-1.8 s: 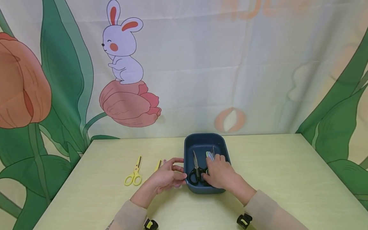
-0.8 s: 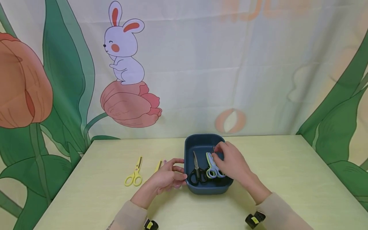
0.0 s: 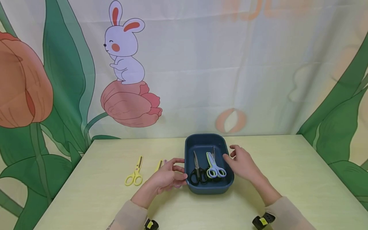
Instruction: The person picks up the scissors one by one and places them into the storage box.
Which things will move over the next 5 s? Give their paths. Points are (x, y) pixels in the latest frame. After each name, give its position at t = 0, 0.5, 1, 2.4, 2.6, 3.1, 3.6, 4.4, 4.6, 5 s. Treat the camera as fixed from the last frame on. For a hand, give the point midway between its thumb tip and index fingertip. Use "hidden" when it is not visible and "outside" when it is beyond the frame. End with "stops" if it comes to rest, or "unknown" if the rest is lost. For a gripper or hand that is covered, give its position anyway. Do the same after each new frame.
pink scissors: (166, 164) (166, 164) (166, 164) (166, 164) (173, 173) (174, 169) stops
left hand: (183, 161) (183, 161) (183, 161) (175, 172) stops
right hand: (218, 147) (220, 154) stops

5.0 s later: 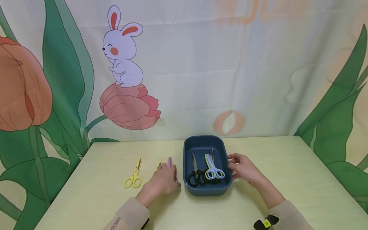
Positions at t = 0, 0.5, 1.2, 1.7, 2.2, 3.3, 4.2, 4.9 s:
pink scissors: (171, 168) (170, 162) (172, 151) (184, 152) (193, 154) (199, 160) (199, 162) (197, 167)
left hand: (174, 173) (173, 168) (174, 158) (185, 158) (193, 160) (200, 166) stops

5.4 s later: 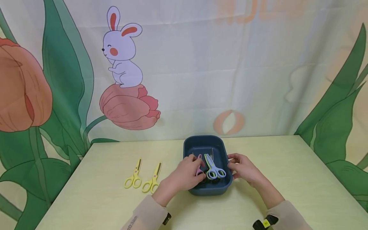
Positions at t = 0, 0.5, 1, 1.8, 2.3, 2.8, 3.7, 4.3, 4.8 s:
yellow scissors: (155, 178) (155, 178) (155, 178) (155, 178) (158, 168) (157, 169) (159, 168) (162, 160) (171, 153)
left hand: (198, 165) (189, 161) (178, 159) (166, 171) (165, 170) (160, 174) (163, 171) (165, 164) (173, 159)

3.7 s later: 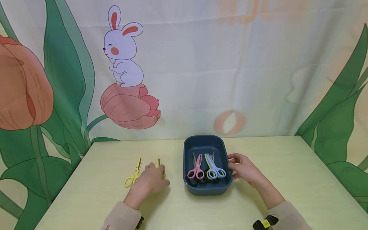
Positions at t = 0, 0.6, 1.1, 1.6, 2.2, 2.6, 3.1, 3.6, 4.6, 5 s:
yellow scissors: (159, 168) (162, 160) (171, 153) (183, 150) (196, 151) (200, 152) (199, 156) (199, 159) (198, 166) (198, 166)
left hand: (163, 170) (166, 164) (174, 159) (184, 156) (194, 158) (197, 160) (198, 162) (200, 162) (200, 160) (195, 157)

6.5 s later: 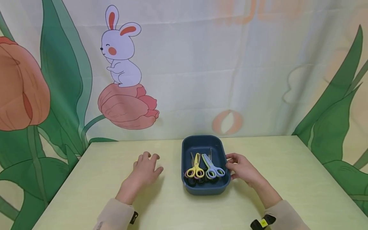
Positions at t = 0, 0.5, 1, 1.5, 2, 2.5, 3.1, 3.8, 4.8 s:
yellow scissors: (134, 172) (134, 172) (134, 172) (137, 167) (138, 167) (139, 168) (142, 165) (149, 159) (168, 152)
left hand: (159, 157) (151, 163) (146, 167) (144, 169) (141, 172) (142, 171) (146, 168) (153, 162) (169, 158)

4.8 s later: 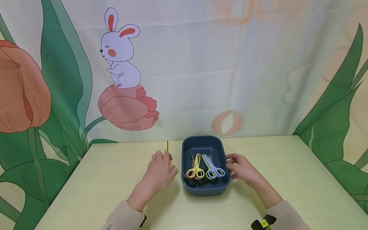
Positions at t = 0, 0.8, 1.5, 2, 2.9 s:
yellow scissors: (167, 153) (184, 152) (193, 154) (199, 153) hidden
left hand: (169, 158) (184, 159) (193, 159) (197, 159) unknown

